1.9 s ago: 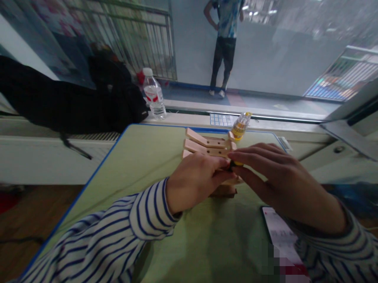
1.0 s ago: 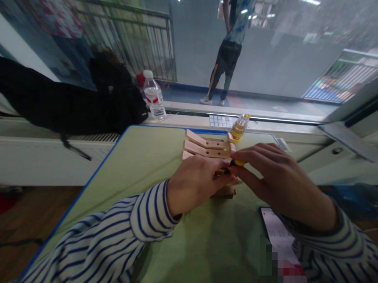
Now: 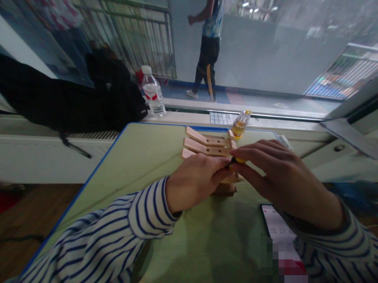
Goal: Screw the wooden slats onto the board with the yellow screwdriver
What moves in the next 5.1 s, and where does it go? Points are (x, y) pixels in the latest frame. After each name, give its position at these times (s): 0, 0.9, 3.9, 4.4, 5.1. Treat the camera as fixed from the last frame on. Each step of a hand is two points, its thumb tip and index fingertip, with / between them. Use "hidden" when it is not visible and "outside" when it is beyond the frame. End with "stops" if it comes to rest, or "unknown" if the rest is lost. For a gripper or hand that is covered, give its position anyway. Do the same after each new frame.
yellow and black screwdriver: (234, 161) (232, 162) (227, 157) (236, 161) (234, 162)
right hand: (237, 169)/(230, 157) (240, 171)/(225, 157) (235, 163)/(225, 149) (246, 162)/(232, 150) (246, 163)/(234, 154)

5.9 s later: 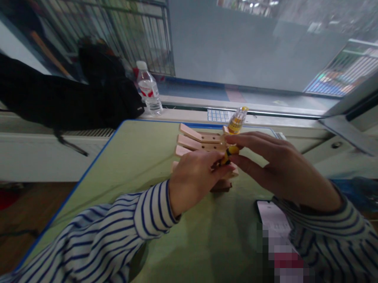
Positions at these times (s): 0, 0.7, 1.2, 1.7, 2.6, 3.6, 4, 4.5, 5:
left hand: (233, 167)/(225, 164) (233, 167)/(228, 163) (232, 166)/(231, 163) (230, 165)/(226, 164) (227, 165)/(229, 163) stops
right hand: (236, 160)/(224, 144) (238, 159)/(227, 154) (234, 157)/(227, 153) (236, 160)/(223, 144) (230, 160)/(223, 153) (230, 160)/(216, 150) (228, 160)/(217, 149) (224, 160)/(220, 152) (231, 162)/(216, 142)

